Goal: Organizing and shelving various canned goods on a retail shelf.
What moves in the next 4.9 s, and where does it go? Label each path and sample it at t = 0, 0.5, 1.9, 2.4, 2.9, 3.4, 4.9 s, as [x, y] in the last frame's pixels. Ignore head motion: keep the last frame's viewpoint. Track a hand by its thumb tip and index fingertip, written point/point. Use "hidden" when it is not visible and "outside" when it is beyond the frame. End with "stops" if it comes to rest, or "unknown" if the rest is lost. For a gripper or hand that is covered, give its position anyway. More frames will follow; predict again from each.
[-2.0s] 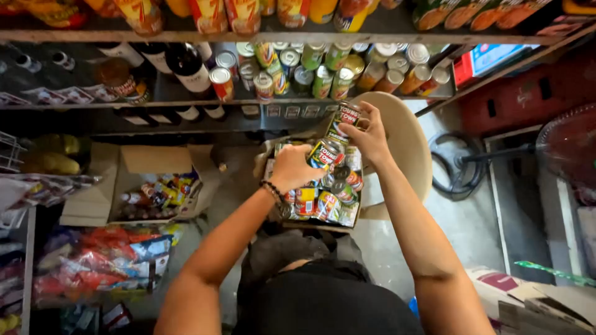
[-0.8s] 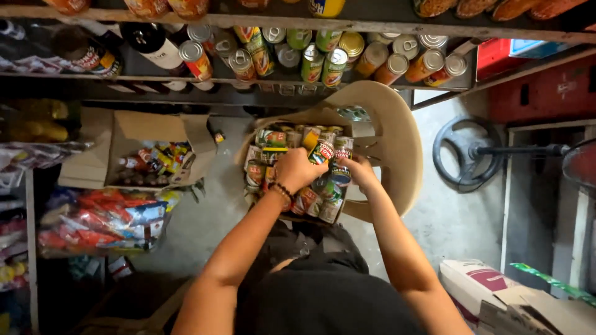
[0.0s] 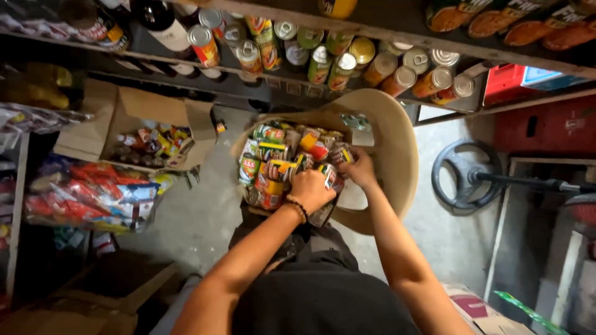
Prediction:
Young's Town sardine can: [342, 156] [342, 156] [349, 165] [357, 165] [341, 139] outside hidden
Young's Town sardine can: [327, 175] [328, 181] [332, 167] [316, 176] [300, 184] stops
left hand: [330, 189]/[321, 185] [330, 196]/[317, 190] [335, 182]/[325, 174] [345, 186]/[333, 174] [346, 166]/[335, 153] [295, 67]/outside unknown
right hand: [340, 166]/[345, 148] [339, 168]/[351, 148] [344, 177]/[350, 159] [351, 176]/[357, 158] [347, 154]/[349, 126] [297, 49]/outside unknown

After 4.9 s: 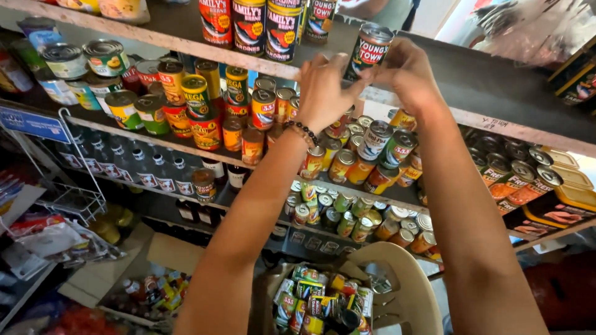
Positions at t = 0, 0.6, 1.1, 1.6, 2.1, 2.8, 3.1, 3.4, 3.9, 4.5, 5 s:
Young's Town sardine can: [368, 53] hidden hidden hidden hidden hidden [379, 63] [379, 63] [379, 63] [375, 48] [377, 49]
Young's Town sardine can: [351, 316] [351, 316] [360, 306] [353, 305] [368, 305] [382, 238] [391, 186] [413, 80] outside outside [396, 1]
left hand: [367, 82]/[349, 66] [349, 230]/[347, 214] [361, 324]/[352, 300] [367, 321]/[347, 299] [379, 322]/[362, 300] [389, 259]/[379, 237] [390, 211]/[379, 180] [409, 119]/[393, 75] [407, 52]/[388, 10] [389, 67]/[371, 32] [388, 66]/[372, 38]
right hand: [368, 75]/[376, 51] [394, 249]/[394, 238] [372, 304]/[373, 302] [365, 314]/[358, 315] [378, 300]/[370, 298] [386, 238]/[391, 220] [390, 191]/[404, 164] [408, 89]/[435, 52] [400, 2]/outside [395, 5]/outside [395, 14]/outside

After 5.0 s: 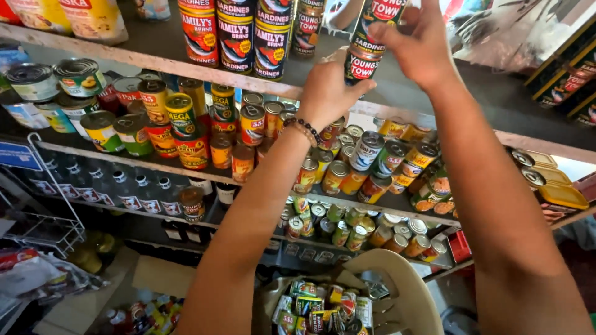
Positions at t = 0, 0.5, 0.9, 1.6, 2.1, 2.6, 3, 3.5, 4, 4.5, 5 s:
Young's Town sardine can: [361, 67] [357, 90] stops
Young's Town sardine can: [321, 321] [321, 321] [321, 321] [327, 324] [332, 324] [341, 309] [358, 270] [407, 165] outside outside outside
left hand: [373, 84]/[355, 56] [348, 192]/[342, 179] [341, 261]/[336, 254] [318, 333]/[312, 324] [314, 329]/[314, 323] [335, 296]/[337, 290] [355, 253]/[360, 248] [399, 144]/[409, 137] outside outside outside
right hand: [378, 33]/outside [381, 167]/[388, 142] [360, 262]/[357, 242] outside/[349, 308] outside/[348, 310] [346, 329]/[338, 316] [356, 287]/[351, 277] [385, 185]/[387, 167] outside outside [389, 9]/outside

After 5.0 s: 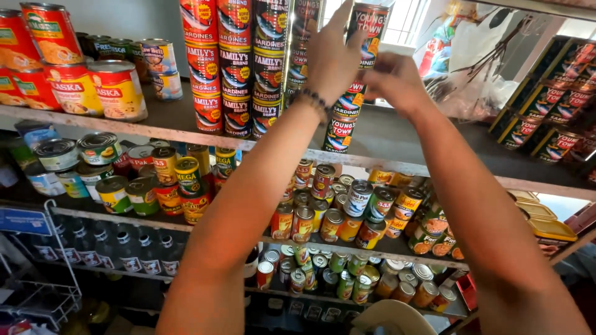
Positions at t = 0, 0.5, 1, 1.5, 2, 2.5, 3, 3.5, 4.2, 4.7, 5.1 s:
Young's Town sardine can: [339, 133] [328, 132] [306, 118] [293, 110] [290, 108] [294, 110] [301, 108] stops
Young's Town sardine can: [350, 97] [334, 91] [309, 81] [294, 75] [293, 73] [296, 74] [310, 78] stops
Young's Town sardine can: [366, 35] [349, 39] [322, 34] [309, 27] [307, 27] [307, 39] hidden hidden hidden hidden hidden
left hand: [366, 34]/[351, 11] [317, 141]/[310, 140] [311, 142]/[309, 143] [322, 144]/[310, 144] [322, 145]/[315, 154] [327, 144]/[317, 151] [337, 181]/[332, 158] [362, 323]/[366, 320] outside outside outside
right hand: [362, 74]/[361, 66] [327, 143]/[338, 134] [309, 128]/[321, 121] [297, 122]/[308, 114] [293, 119]/[305, 113] [296, 120]/[306, 113] [329, 148]/[334, 137] [373, 316]/[375, 300] outside outside outside

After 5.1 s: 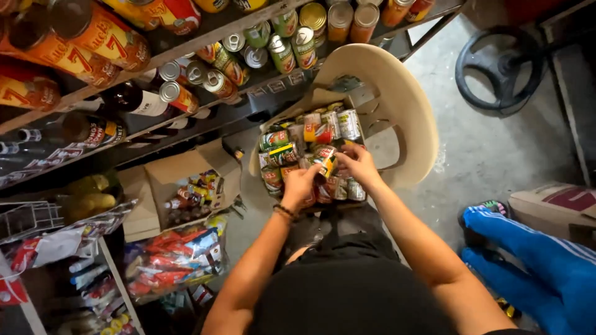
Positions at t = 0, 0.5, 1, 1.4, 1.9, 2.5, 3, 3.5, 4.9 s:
Young's Town sardine can: [324, 162] [305, 165] [251, 155] [33, 72] hidden hidden hidden hidden hidden
left hand: [318, 166]/[317, 177] [290, 174]/[308, 174] [263, 187]/[265, 158] [137, 120]/[55, 53] unknown
right hand: [338, 154]/[338, 150] [312, 156]/[296, 142] [253, 159]/[237, 123] [78, 88]/outside unknown

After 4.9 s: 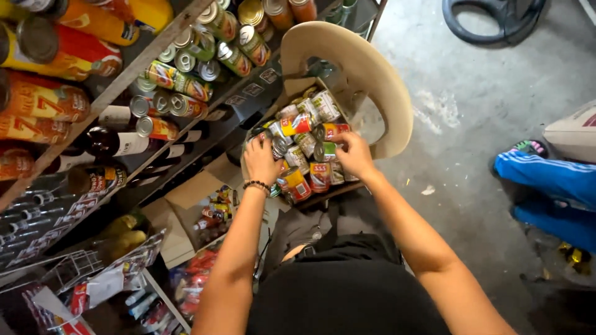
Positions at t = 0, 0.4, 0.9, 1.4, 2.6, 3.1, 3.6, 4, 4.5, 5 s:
Young's Town sardine can: [276, 147] [287, 149] [307, 155] [277, 132] hidden hidden hidden hidden hidden hidden
left hand: [280, 161]/[268, 140] [288, 163]/[279, 139] [298, 142]/[306, 145] [275, 137]/[269, 111] unknown
right hand: [338, 147]/[333, 137] [329, 153]/[325, 144] [315, 162]/[310, 147] [295, 138]/[285, 123] unknown

